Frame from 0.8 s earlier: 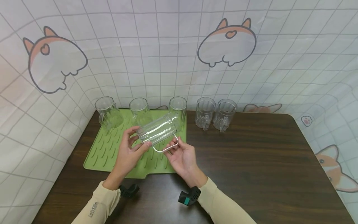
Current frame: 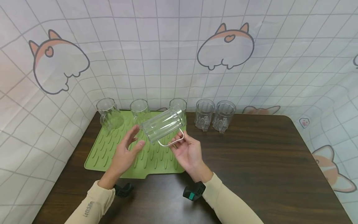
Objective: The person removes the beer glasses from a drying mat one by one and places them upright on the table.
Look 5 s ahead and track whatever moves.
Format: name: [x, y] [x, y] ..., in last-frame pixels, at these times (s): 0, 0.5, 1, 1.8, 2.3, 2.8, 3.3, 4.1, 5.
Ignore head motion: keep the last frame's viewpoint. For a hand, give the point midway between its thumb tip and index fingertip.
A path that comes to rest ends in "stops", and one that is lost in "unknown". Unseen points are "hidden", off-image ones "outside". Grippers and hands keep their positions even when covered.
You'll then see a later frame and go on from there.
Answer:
clear beer mug with handle: [163, 125] [168, 119] [177, 114] [196, 103] [210, 97] [227, 95] [247, 95] [259, 98] [250, 111]
left hand: [142, 132] [135, 134] [126, 138] [118, 147] unknown
right hand: [182, 132] [187, 126] [196, 121] [213, 111] [225, 107] [243, 105] [257, 105] [264, 107] [253, 118]

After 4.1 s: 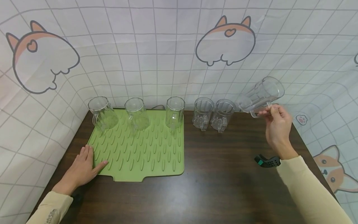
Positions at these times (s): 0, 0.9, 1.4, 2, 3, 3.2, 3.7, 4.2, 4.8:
clear beer mug with handle: [261, 96] [250, 110] [246, 114] [243, 117] stops
right hand: [266, 106] [253, 117] [249, 121] [246, 123] [242, 123] [243, 123] [248, 118] [251, 112] [239, 109]

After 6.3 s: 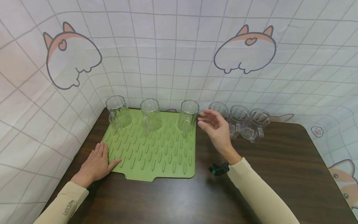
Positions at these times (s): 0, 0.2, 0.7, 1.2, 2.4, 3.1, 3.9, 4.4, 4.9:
right hand: [200, 117] [192, 118] [172, 120] [154, 124] [123, 132] [120, 129] [120, 124] [120, 123] [113, 122]

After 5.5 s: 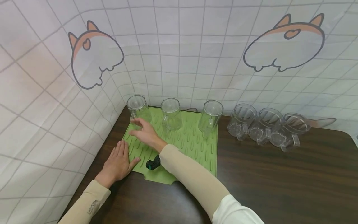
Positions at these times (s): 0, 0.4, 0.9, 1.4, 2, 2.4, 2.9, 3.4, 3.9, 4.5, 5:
clear beer mug with handle: [139, 110] [139, 112] [137, 111] [136, 113] [137, 116] [138, 118] [141, 119] [144, 118] [150, 117] [155, 115] [169, 114]
right hand: [131, 124] [135, 124] [136, 125] [135, 127] [137, 131] [139, 133] [141, 134] [145, 135] [152, 135] [159, 136] [173, 134]

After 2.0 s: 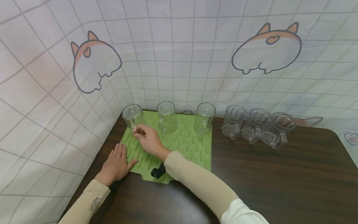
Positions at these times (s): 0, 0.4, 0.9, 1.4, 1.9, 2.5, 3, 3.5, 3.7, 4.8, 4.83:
clear beer mug with handle: [135, 118] [136, 120] [138, 121] [141, 120] [146, 118] [151, 116] [165, 114] [175, 115] [178, 115] [195, 124] [195, 124]
right hand: [135, 133] [136, 135] [139, 135] [142, 136] [149, 135] [155, 135] [168, 133] [181, 132] [185, 132] [197, 141] [197, 141]

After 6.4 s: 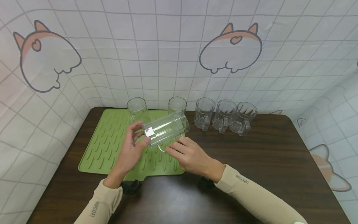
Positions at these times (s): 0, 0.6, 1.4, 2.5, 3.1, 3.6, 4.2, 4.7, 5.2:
left hand: [147, 129] [152, 132] [151, 132] [149, 132] [152, 132] [153, 132] stops
right hand: [169, 147] [171, 149] [170, 151] [188, 136] [186, 139] [187, 140] [187, 140] [187, 141] [186, 143]

